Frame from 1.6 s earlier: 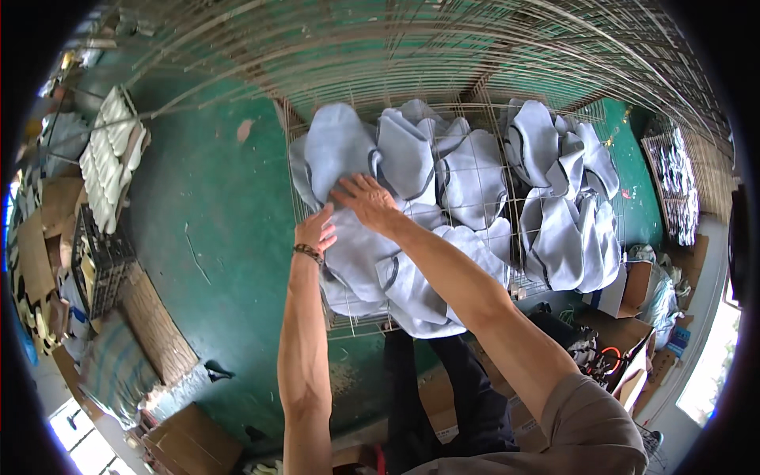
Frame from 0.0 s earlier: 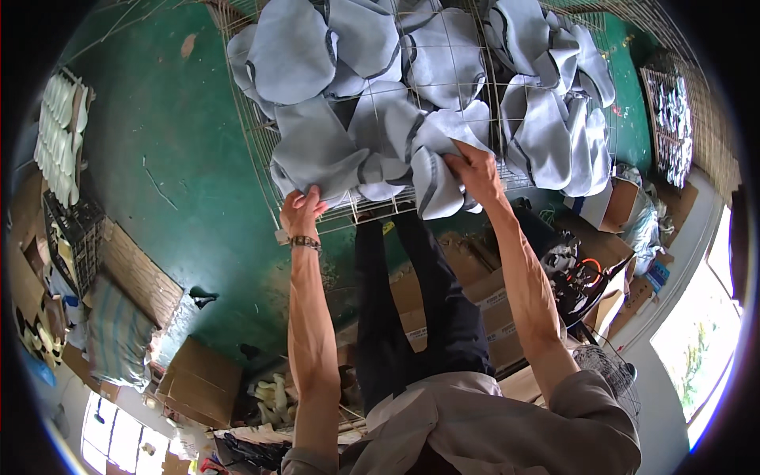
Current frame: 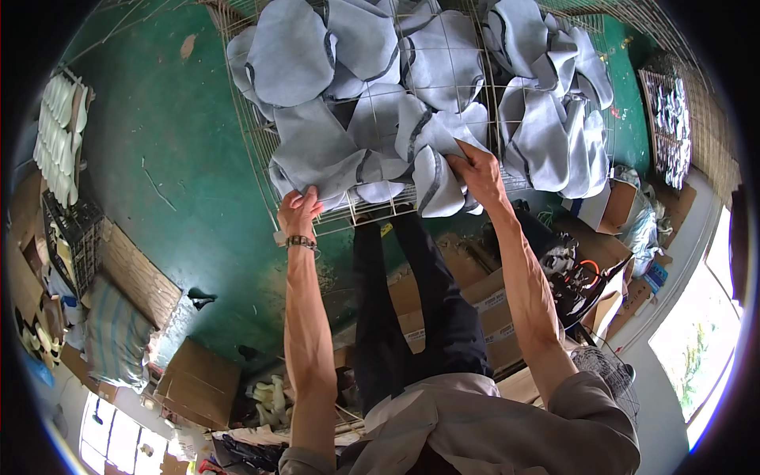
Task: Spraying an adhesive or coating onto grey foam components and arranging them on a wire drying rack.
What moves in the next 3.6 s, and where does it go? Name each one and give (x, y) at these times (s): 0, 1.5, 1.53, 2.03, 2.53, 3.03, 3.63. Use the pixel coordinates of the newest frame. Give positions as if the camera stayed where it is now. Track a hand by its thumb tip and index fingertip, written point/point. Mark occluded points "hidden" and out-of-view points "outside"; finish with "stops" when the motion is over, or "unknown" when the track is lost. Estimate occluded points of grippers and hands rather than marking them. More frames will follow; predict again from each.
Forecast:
grey foam cover with dark trim: (315, 150) (316, 165) (316, 165) (322, 163) (307, 159) (340, 156) (340, 156)
grey foam cover with dark trim: (461, 137) (477, 154) (477, 154) (477, 154) (477, 154) (477, 154) (574, 65)
grey foam cover with dark trim: (418, 131) (409, 140) (408, 139) (409, 148) (409, 148) (409, 148) (427, 162)
grey foam cover with dark trim: (436, 188) (436, 188) (436, 188) (436, 188) (436, 188) (436, 188) (390, 181)
left hand: (316, 189)/(305, 190) (296, 203)/(286, 201) (297, 203)/(286, 201) (303, 201)/(291, 198) (297, 243)/(275, 239) (459, 221)/(447, 218) (440, 209)/(428, 210)
right hand: (449, 161)/(448, 142) (412, 184)/(418, 155) (410, 187)/(415, 159) (423, 193)/(415, 150) (316, 197)/(301, 176) (464, 214)/(479, 178) (590, 61)/(588, 44)

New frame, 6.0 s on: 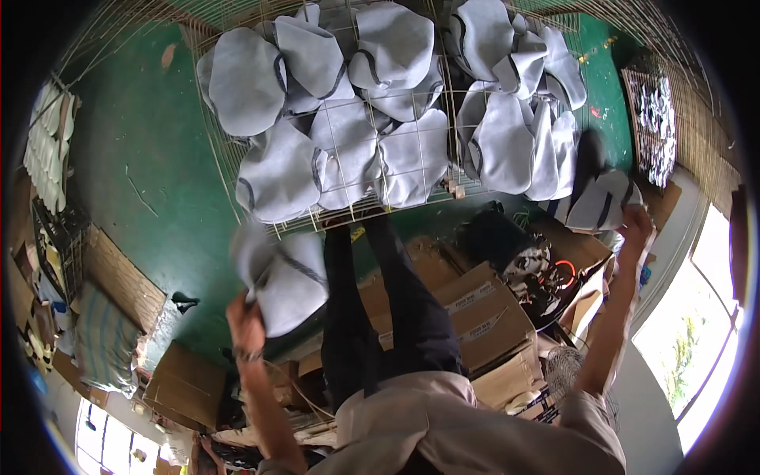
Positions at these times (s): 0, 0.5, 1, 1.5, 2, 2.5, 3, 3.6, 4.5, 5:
grey foam cover with dark trim: (602, 199) (413, 152) (406, 159) stops
grey foam cover with dark trim: (285, 279) (316, 251) (353, 250) (462, 228) (395, 174) (342, 161) stops
hinged wire rack shelf: hidden hidden hidden hidden hidden hidden hidden hidden (503, 25) (487, 164)
left hand: (267, 300)/(269, 283) (290, 278)/(284, 272) (331, 268)/(325, 261) (296, 337)/(290, 293) (300, 347)/(291, 331) (296, 338)/(286, 322) (270, 306)/(236, 266) unknown
right hand: (611, 206)/(609, 202) (412, 202)/(412, 184) (374, 212)/(381, 191) (504, 211)/(497, 215) (449, 162)/(453, 158) (364, 169)/(381, 152) (415, 237)/(418, 229) (448, 329)/(443, 323) (412, 352)/(409, 343) (424, 372)/(422, 365)

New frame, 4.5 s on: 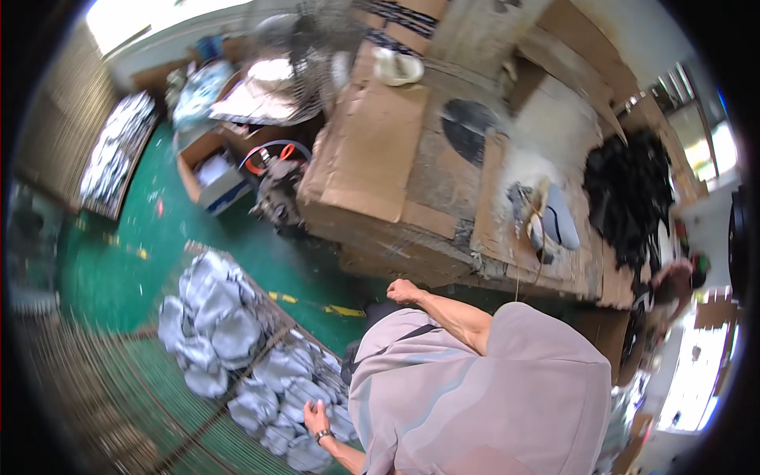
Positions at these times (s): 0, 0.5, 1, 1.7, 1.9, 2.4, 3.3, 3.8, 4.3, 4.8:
metal spray gun: (521, 204) (521, 204) (521, 204) (521, 204) (521, 204) (513, 198) (506, 211) (537, 272) (540, 272) (550, 271)
hinged wire rack shelf: (202, 410) (245, 348) (248, 354) (252, 358) (257, 357) (253, 371) stops
left hand: (320, 402)/(308, 401) (299, 318)/(290, 310) (318, 350)/(316, 342) (365, 354)/(360, 352) (365, 347)/(355, 346) (416, 395)/(413, 396) (392, 362)/(385, 362) (403, 379)/(399, 380) (400, 371)/(397, 371) (426, 368)/(423, 368)
right hand: (389, 295)/(387, 294) (407, 260)/(406, 259) (504, 233)/(505, 232) (546, 215)/(550, 207) (538, 207)/(539, 200) (511, 208)/(514, 203) (513, 224)/(515, 220) (540, 278)/(540, 272) (548, 282)/(552, 280) (560, 281)/(557, 270)

